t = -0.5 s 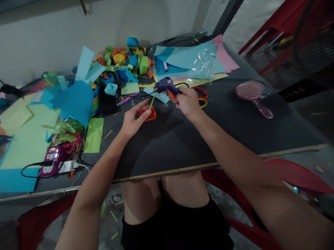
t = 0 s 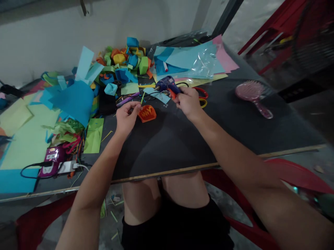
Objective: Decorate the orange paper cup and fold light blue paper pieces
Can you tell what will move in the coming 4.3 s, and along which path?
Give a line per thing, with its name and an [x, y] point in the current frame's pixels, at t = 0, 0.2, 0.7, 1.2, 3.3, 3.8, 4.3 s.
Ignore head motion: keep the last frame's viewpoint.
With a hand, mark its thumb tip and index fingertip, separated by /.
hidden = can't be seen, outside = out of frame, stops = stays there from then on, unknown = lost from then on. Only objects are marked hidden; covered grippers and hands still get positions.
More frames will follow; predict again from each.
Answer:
blue hot glue gun: [167, 83] [170, 82] [176, 77] [172, 80] hidden hidden [178, 74]
yellow accordion-folded paper strip: [148, 112] [148, 112] [148, 112] [145, 108] [146, 112] [144, 111] [138, 96]
left hand: [139, 105]/[141, 105] [126, 105]/[128, 104] [142, 112]/[145, 109] [141, 113]/[141, 107] [149, 117]/[146, 112] [144, 114]/[141, 113] [140, 95]/[134, 100]

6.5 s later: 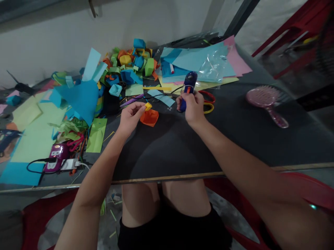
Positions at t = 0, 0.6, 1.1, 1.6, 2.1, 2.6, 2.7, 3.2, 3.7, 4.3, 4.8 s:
blue hot glue gun: [189, 85] [174, 94] [172, 93] [175, 89] [178, 85] [173, 88] [173, 88] [174, 88] stops
yellow accordion-folded paper strip: [148, 106] [157, 112] [151, 108] [145, 104] [138, 100] stops
left hand: [148, 107]/[146, 107] [153, 114]/[154, 112] [157, 117]/[157, 110] [155, 116]/[156, 111] [137, 100]/[141, 107] [139, 101]/[141, 107] [139, 101]/[142, 106] [139, 101]/[140, 101] stops
right hand: [178, 91]/[180, 98] [157, 118]/[169, 108] [155, 114]/[168, 108] unknown

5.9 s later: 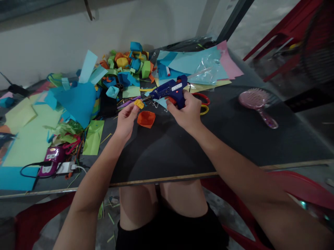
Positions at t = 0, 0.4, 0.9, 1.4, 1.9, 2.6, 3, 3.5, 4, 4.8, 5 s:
blue hot glue gun: [173, 90] [171, 90] [180, 84] [170, 98] [174, 98] stops
yellow accordion-folded paper strip: [139, 104] [138, 103] [135, 101] [135, 102] [149, 110] [150, 110] [150, 112] [151, 112] [148, 113] [151, 115] [151, 114]
left hand: [138, 105]/[140, 104] [138, 105]/[138, 103] [135, 104]/[133, 100] [135, 105]/[132, 100] [149, 114]/[147, 107] [151, 115]/[148, 108] [153, 117]/[151, 111] [154, 118]/[153, 112] [151, 116]/[149, 112] [154, 120]/[152, 114] [154, 119]/[153, 115]
right hand: [167, 101]/[172, 102] [166, 103]/[170, 102] [173, 95]/[180, 93] [169, 104]/[177, 98] [152, 116]/[152, 113] [154, 114]/[153, 112] [154, 115]/[153, 116] [156, 116]/[155, 118] [151, 120]/[150, 117] [152, 116]/[153, 118] [152, 116]/[153, 117]

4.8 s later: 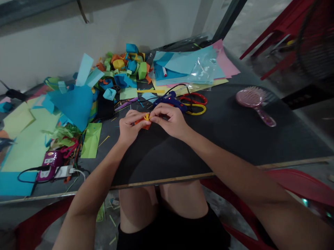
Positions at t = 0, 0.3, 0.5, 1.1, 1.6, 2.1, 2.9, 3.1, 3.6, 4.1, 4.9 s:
blue hot glue gun: [170, 100] [170, 100] [170, 100] [170, 100] [170, 100] [170, 100] [170, 100] [170, 100] [170, 100] [166, 101] [172, 89]
yellow accordion-folded paper strip: [147, 117] [148, 116] [147, 116] [149, 118] [151, 115] [149, 116] [147, 116] [150, 117] [145, 115] [130, 103] [139, 106]
left hand: [151, 122]/[149, 116] [151, 120]/[150, 117] [151, 120]/[151, 116] [152, 124]/[154, 117] [149, 122]/[156, 107] [148, 120]/[149, 118] [148, 117]/[148, 119] [150, 122]/[149, 118] [143, 117]/[145, 112] [128, 105]/[130, 103] [137, 108]/[139, 109]
right hand: [149, 119]/[149, 120] [149, 118]/[149, 119] [149, 117]/[150, 117] [148, 120]/[150, 115] [151, 118]/[149, 117] [149, 120]/[150, 123] [146, 121]/[147, 122] [149, 121]/[149, 124] [155, 110]/[152, 114] [165, 110]/[173, 101] [167, 97]/[173, 95]

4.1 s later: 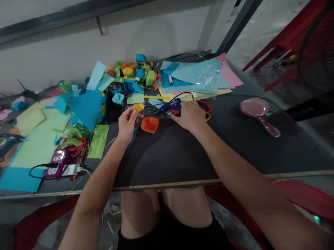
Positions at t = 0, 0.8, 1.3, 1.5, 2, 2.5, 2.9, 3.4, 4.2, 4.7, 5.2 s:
blue hot glue gun: [172, 106] [180, 95] [180, 95] [180, 95] [180, 95] [182, 94] [188, 91] [189, 91] [192, 88] [189, 89] [189, 92]
yellow accordion-folded paper strip: [139, 107] [147, 110] [149, 111] [148, 111] [147, 110] [150, 111] [149, 111] [151, 123] hidden hidden hidden
left hand: [137, 109]/[138, 107] [145, 112]/[146, 112] [147, 112]/[149, 114] [147, 112]/[148, 113] [145, 111]/[146, 117] [147, 112]/[148, 119] [147, 113]/[148, 116] [145, 123]/[150, 122] [147, 121]/[145, 125] [147, 124]/[145, 127] [145, 122]/[144, 128]
right hand: [171, 115]/[179, 107] [174, 103]/[180, 101] [176, 104]/[180, 100] [177, 104]/[180, 101] [176, 105]/[181, 102] [175, 105]/[183, 101] [180, 101]/[188, 97] [182, 100]/[189, 96] [183, 99]/[191, 94] [182, 101]/[189, 97] [181, 102]/[189, 98]

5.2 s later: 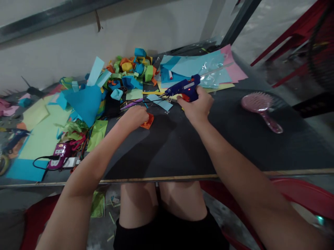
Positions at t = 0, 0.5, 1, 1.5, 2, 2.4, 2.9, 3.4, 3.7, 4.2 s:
blue hot glue gun: [185, 87] [183, 89] [193, 84] [192, 84] [195, 82] [209, 76] [205, 79] [201, 81] stops
left hand: [143, 118]/[141, 124] [146, 118]/[145, 107] [146, 120]/[144, 112] [146, 120]/[147, 112] [145, 120]/[144, 114] [146, 121]/[145, 114] [145, 121]/[144, 116] stops
right hand: [178, 97]/[187, 94] [177, 99]/[186, 93] [182, 93]/[191, 91] [183, 93]/[191, 91] [184, 91]/[192, 89] [196, 85]/[201, 84] [193, 86]/[199, 86] [191, 89]/[198, 88] stops

